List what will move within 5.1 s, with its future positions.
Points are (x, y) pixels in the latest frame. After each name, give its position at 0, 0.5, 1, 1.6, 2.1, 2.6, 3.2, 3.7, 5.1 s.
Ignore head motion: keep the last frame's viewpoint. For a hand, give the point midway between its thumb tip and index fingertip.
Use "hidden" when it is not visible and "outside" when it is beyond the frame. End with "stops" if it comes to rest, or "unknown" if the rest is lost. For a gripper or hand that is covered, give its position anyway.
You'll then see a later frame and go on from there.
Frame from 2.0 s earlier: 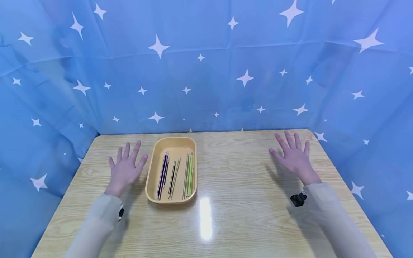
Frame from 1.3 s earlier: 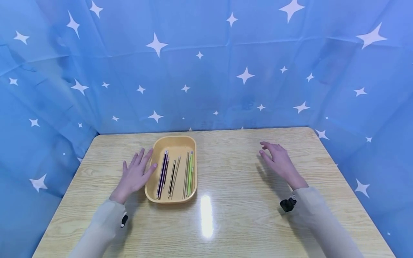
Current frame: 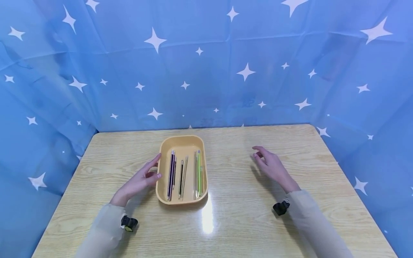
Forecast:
right hand: (259, 151) (247, 151) (233, 149) (216, 146) (202, 149) (192, 153) (187, 157) (190, 164) (190, 167)

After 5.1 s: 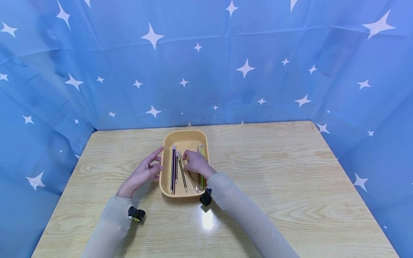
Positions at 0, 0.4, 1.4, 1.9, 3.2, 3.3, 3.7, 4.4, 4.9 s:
light wooden pencil: (190, 174) (191, 173) (182, 165) (190, 163) (219, 155) (221, 156) (229, 160) (250, 164) (265, 166)
right hand: (189, 165) (190, 163) (184, 159) (192, 153) (224, 149) (226, 149) (234, 153) (256, 157) (270, 159)

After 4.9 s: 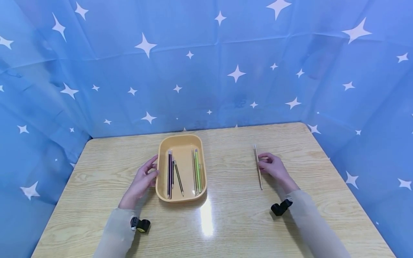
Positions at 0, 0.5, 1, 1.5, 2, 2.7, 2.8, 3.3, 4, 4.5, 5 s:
light wooden pencil: (259, 167) (265, 167) stops
right hand: (264, 160) (270, 160) (272, 161) (272, 161) (271, 161) (271, 161) (271, 160) (269, 158) (256, 160) (244, 163) (232, 163)

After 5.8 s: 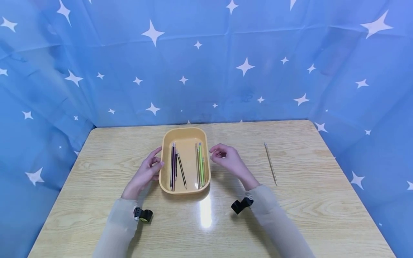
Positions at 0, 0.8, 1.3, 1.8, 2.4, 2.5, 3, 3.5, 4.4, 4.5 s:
light wooden pencil: (197, 166) (197, 166) (197, 166) (197, 165) (196, 165) (193, 166) (189, 168) (188, 169) (183, 166) (182, 164)
right hand: (216, 155) (199, 158) (193, 159) (191, 160) (189, 159) (189, 160) (193, 162) (193, 165) (186, 162) (185, 161)

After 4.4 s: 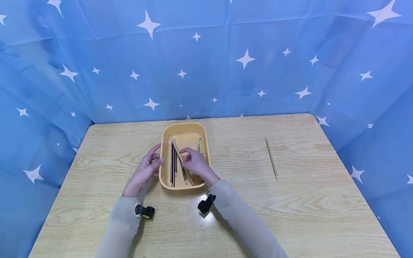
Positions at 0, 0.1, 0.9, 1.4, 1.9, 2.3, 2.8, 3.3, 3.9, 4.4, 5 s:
light wooden pencil: (183, 162) (182, 160) (187, 154) (191, 155) (201, 152) (207, 153) (219, 156) (228, 158) (249, 159) (264, 155) (270, 155)
right hand: (186, 158) (185, 157) (191, 152) (196, 152) (206, 151) (212, 152) (224, 155) (233, 157) (254, 157) (269, 154) (275, 153)

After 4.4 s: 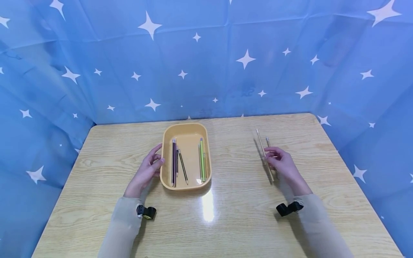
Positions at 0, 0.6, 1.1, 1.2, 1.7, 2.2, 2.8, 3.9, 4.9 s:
right hand: (270, 154) (276, 153) (277, 154) (277, 154) (275, 155) (274, 156) (273, 156) (264, 151) (240, 146)

